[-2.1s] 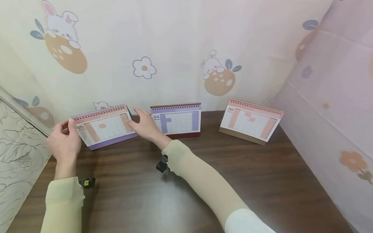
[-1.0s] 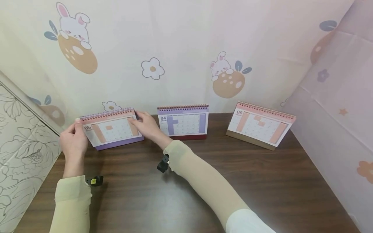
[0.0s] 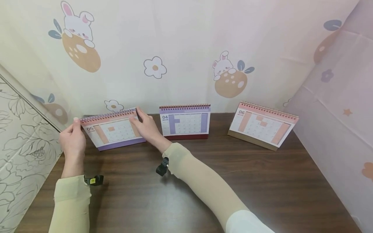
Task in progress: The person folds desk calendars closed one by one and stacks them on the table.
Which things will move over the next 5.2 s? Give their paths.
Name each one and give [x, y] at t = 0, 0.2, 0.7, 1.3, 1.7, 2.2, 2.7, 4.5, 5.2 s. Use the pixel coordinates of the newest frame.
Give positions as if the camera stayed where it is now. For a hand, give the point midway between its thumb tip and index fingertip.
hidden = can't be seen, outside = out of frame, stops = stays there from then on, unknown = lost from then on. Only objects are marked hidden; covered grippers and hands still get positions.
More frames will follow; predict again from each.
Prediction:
left hand: [85, 125] [84, 122] [79, 118] [77, 116] [76, 116] [72, 114] [70, 117] [81, 128] [87, 130]
right hand: [138, 111] [138, 110] [137, 108] [137, 106] [136, 104] [134, 102] [136, 106] [139, 124] [141, 129]

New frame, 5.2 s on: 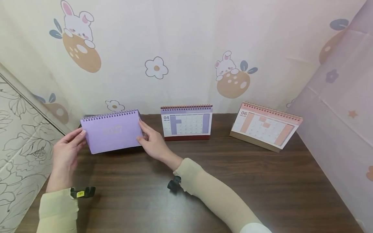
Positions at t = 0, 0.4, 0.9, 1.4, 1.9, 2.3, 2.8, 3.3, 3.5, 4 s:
purple 2027 desk calendar: [113, 131] [113, 131] [115, 131] [114, 130] [114, 131] [114, 131] [113, 135] [117, 140] [120, 144] [135, 148]
left hand: [88, 129] [88, 129] [84, 126] [88, 127] [89, 126] [91, 127] [89, 131] [90, 137] [94, 139] [109, 145]
right hand: [142, 129] [143, 130] [144, 127] [143, 124] [144, 124] [143, 125] [144, 128] [149, 135] [153, 139] [168, 145]

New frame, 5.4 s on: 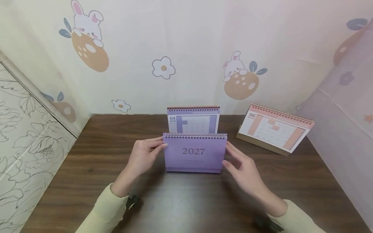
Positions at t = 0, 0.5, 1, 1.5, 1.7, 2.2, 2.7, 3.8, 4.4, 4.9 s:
left hand: [172, 144] [174, 148] [174, 151] [173, 155] [172, 156] [173, 159] [173, 163] [171, 161] [172, 156] [173, 150]
right hand: [229, 153] [232, 151] [232, 152] [231, 153] [231, 155] [229, 161] [228, 166] [230, 163] [231, 158] [230, 152]

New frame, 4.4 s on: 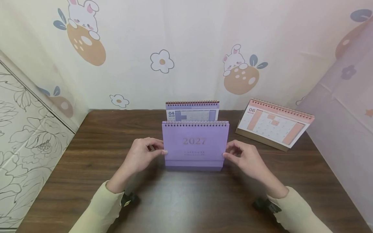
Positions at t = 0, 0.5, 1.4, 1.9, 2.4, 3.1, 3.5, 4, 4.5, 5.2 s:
purple 2027 desk calendar: [195, 146] [195, 150] [194, 162] [196, 165] stops
left hand: [171, 152] [172, 145] [175, 156] [177, 161] [177, 161] [177, 160] [184, 172] [189, 182] [191, 182] [188, 178]
right hand: [231, 154] [230, 148] [226, 158] [226, 160] [226, 160] [226, 157] [220, 172] [218, 183] [216, 184] [217, 180]

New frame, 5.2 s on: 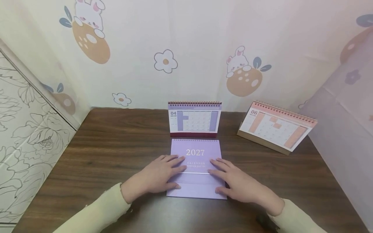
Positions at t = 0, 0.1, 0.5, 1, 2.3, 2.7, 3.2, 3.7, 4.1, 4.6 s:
purple 2027 desk calendar: [196, 168] [196, 168] [197, 168] [197, 168] [184, 173] [168, 174] [151, 173] [136, 171] [127, 170] [118, 171]
left hand: [189, 178] [186, 176] [177, 166] [176, 164] [163, 169] [147, 170] [131, 171] [116, 167] [108, 166] [99, 166]
right hand: [218, 182] [219, 179] [226, 166] [229, 168] [218, 177] [201, 178] [184, 175] [168, 173] [159, 172] [149, 174]

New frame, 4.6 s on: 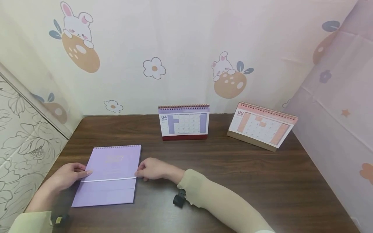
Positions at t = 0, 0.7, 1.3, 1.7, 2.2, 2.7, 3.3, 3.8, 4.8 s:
left hand: [92, 173] [93, 164] [114, 149] [142, 135] [159, 115] [165, 111] [168, 113] [170, 113] [168, 116]
right hand: [142, 177] [142, 173] [162, 154] [184, 136] [214, 117] [217, 110] stops

